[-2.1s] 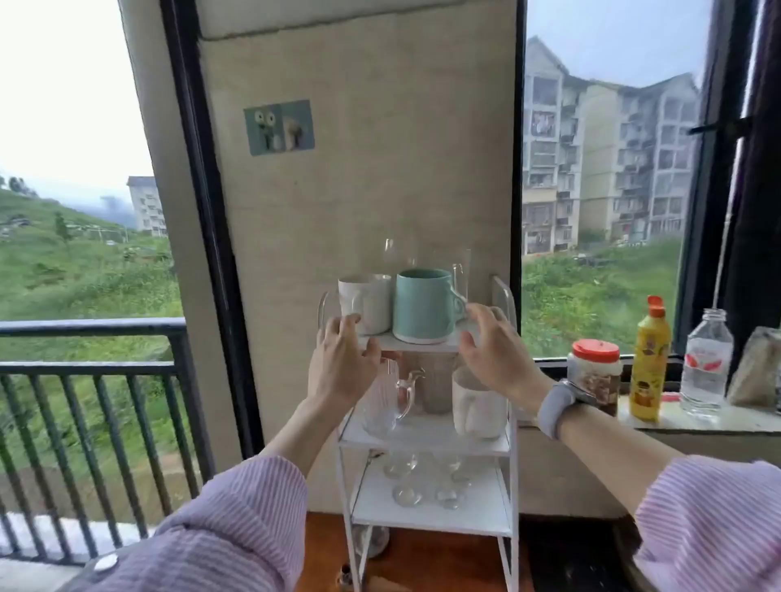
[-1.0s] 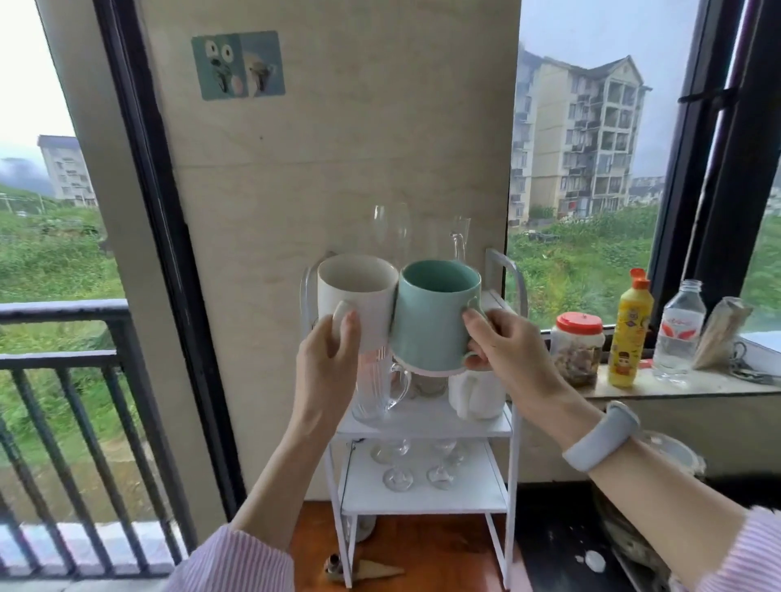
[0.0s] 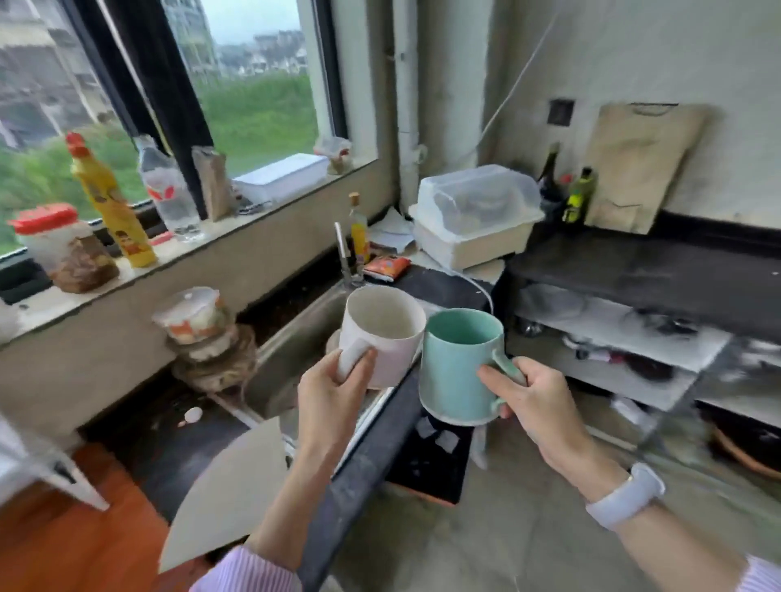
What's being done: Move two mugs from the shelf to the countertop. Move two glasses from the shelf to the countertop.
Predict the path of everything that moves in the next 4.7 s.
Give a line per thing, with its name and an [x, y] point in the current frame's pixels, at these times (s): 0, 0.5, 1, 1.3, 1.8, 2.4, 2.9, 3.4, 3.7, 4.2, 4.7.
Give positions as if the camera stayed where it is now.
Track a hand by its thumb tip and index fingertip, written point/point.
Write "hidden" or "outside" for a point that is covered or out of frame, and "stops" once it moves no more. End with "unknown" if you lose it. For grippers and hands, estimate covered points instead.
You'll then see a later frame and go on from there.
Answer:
white mug with blue print: [382, 334] [640, 290] [703, 231] [729, 224] [745, 218] [730, 223] [730, 223] [726, 226] stops
mint green mug: [461, 365] [714, 324] [772, 253] outside outside [776, 234] [770, 232] stops
left hand: [378, 347]/[372, 371] [638, 285]/[622, 305] [698, 224]/[695, 239] [725, 219]/[729, 230] [742, 219]/[742, 228] [728, 231]/[734, 237] [741, 235]/[745, 237] [742, 238]/[731, 240] [712, 236]/[699, 229] [602, 216]/[588, 209] [528, 355]/[500, 354]
right hand: [485, 367]/[512, 391] [737, 322]/[753, 348] outside outside outside [777, 242]/[770, 242] [762, 238]/[757, 242] [760, 237]/[754, 241] [752, 234]/[754, 232] [636, 206]/[620, 204] [542, 302]/[518, 305]

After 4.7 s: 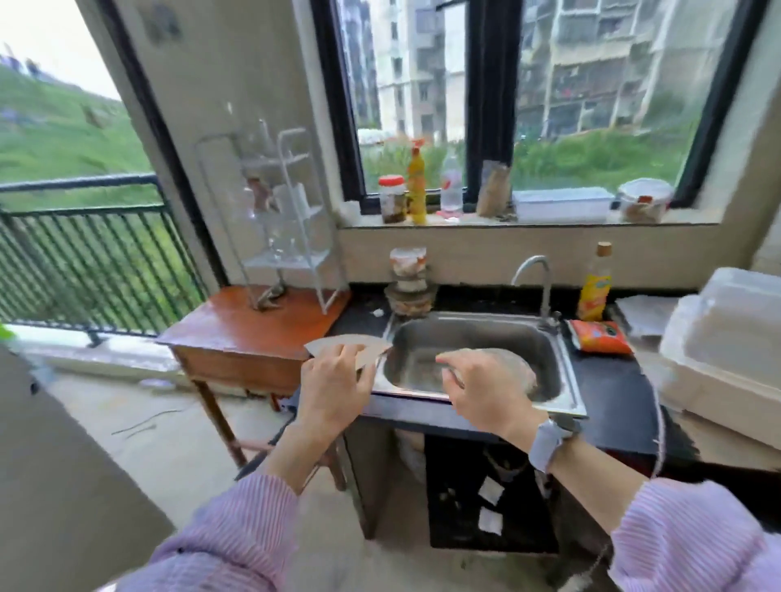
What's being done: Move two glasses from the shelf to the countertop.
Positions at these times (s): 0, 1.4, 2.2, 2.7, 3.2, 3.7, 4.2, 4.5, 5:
large wine glass: [242, 137] [242, 137] [223, 112] [215, 157] [362, 248] [653, 446] outside hidden hidden
tall clear glass mug: [269, 140] [269, 140] [257, 131] [250, 156] [384, 283] [676, 586] hidden hidden hidden
left hand: [364, 362]/[357, 346] [233, 129]/[225, 121] [229, 113]/[212, 102] [217, 154]/[209, 142] [355, 248]/[359, 230] [638, 461]/[668, 421] outside unknown
right hand: [441, 369]/[435, 358] [258, 122]/[267, 126] [259, 118]/[258, 128] [251, 144]/[252, 162] [376, 272]/[379, 293] [685, 571]/outside unknown

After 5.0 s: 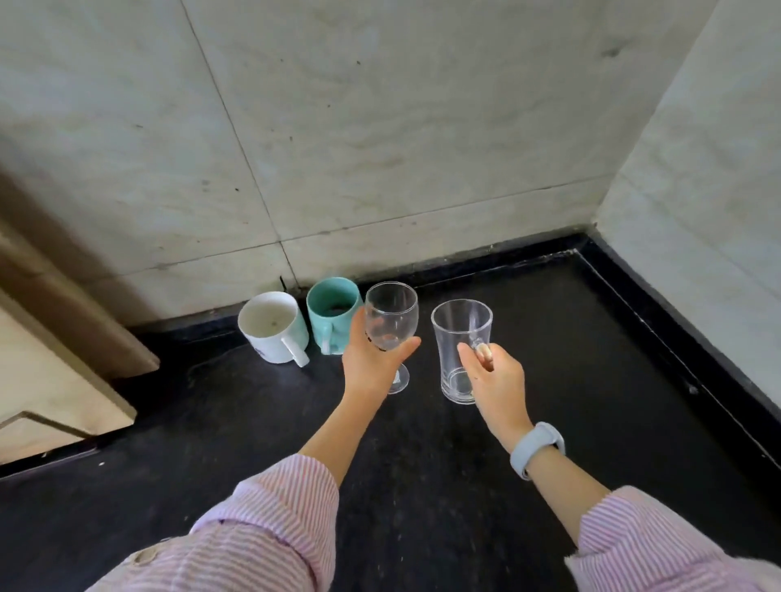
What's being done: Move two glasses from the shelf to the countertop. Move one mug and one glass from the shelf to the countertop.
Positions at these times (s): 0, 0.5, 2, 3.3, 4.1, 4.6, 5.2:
large wine glass: [392, 323] [394, 283] hidden hidden hidden hidden hidden
tall clear glass mug: [463, 349] [447, 284] hidden hidden hidden hidden hidden
left hand: [418, 338]/[373, 302] [419, 293]/[377, 269] unknown
right hand: [462, 345]/[474, 373] [447, 288]/[446, 305] unknown

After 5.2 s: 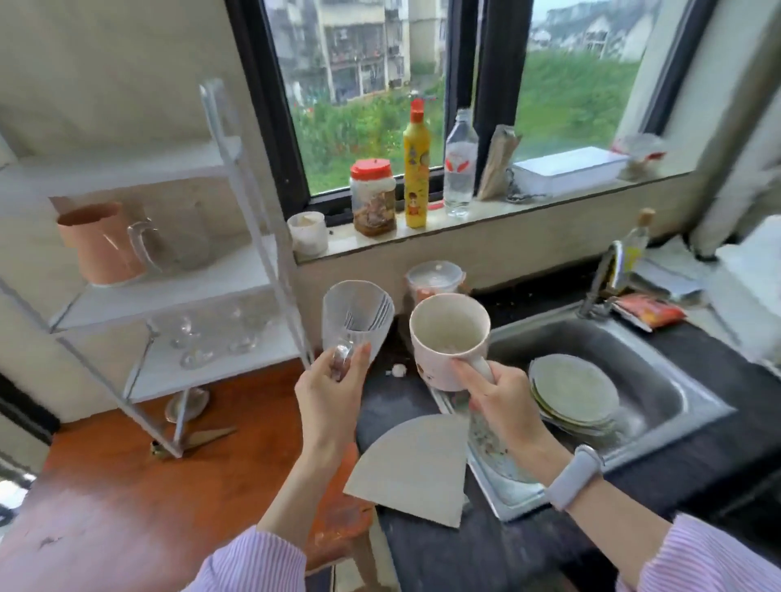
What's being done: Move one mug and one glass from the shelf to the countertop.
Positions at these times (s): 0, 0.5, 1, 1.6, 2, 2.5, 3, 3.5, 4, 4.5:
ribbed glass mug: [356, 322] outside outside outside outside outside outside stops
cream mug: [449, 341] outside outside outside outside outside outside outside stops
left hand: [364, 342]/[341, 386] outside outside outside outside outside outside outside outside outside
right hand: [450, 358]/[465, 399] outside outside outside outside outside outside outside outside outside

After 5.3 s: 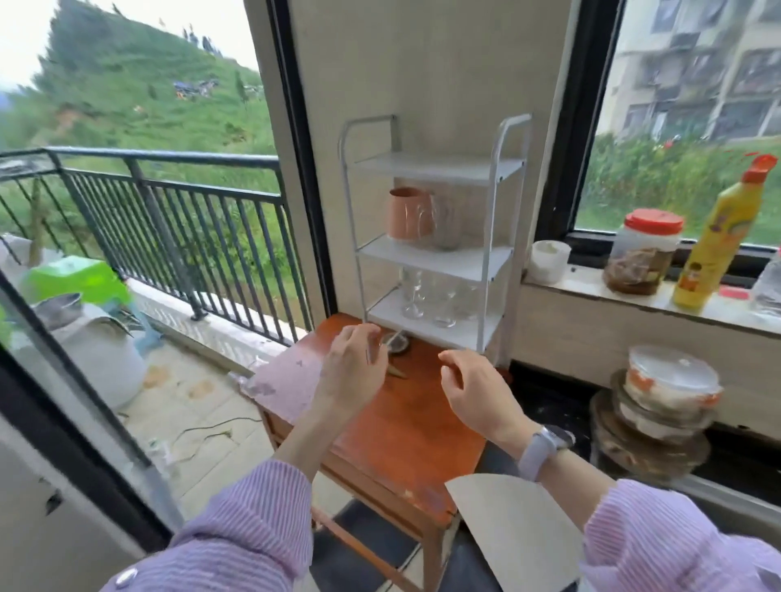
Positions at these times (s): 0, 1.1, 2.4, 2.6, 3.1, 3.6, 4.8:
salmon pink mug: [409, 214] [395, 208] [553, 430] outside hidden hidden hidden
square-patterned glass mug: [448, 221] [436, 220] [679, 569] outside hidden hidden hidden
left hand: [382, 343]/[379, 327] [416, 216]/[422, 222] [547, 439]/[513, 447] outside unknown
right hand: [445, 365]/[439, 351] [435, 215]/[430, 232] [643, 583]/outside outside unknown

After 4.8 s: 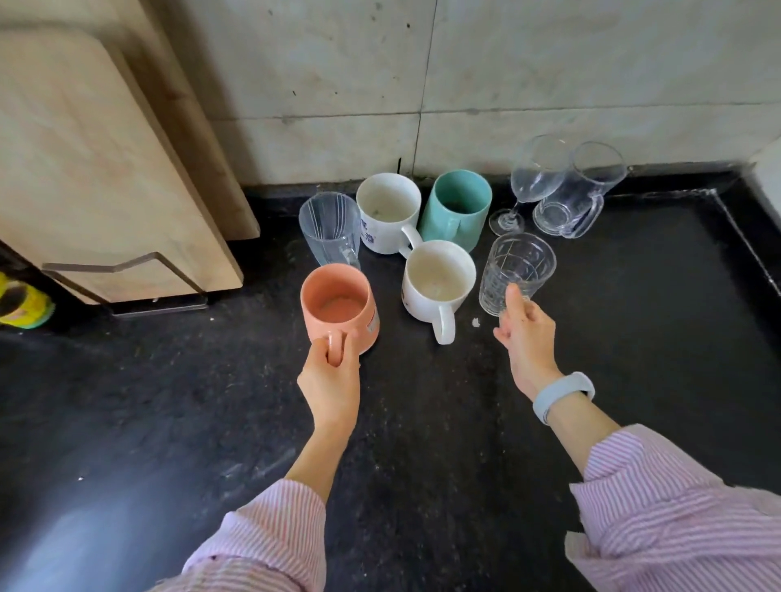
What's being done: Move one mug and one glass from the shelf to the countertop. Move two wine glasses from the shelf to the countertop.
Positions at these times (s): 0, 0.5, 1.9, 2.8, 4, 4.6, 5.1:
salmon pink mug: [339, 309] [354, 288] hidden hidden hidden hidden hidden
square-patterned glass mug: [516, 272] [516, 247] hidden hidden hidden hidden hidden
left hand: [347, 331]/[348, 350] [376, 315]/[382, 326] unknown
right hand: [509, 286]/[511, 318] [502, 260]/[484, 271] unknown

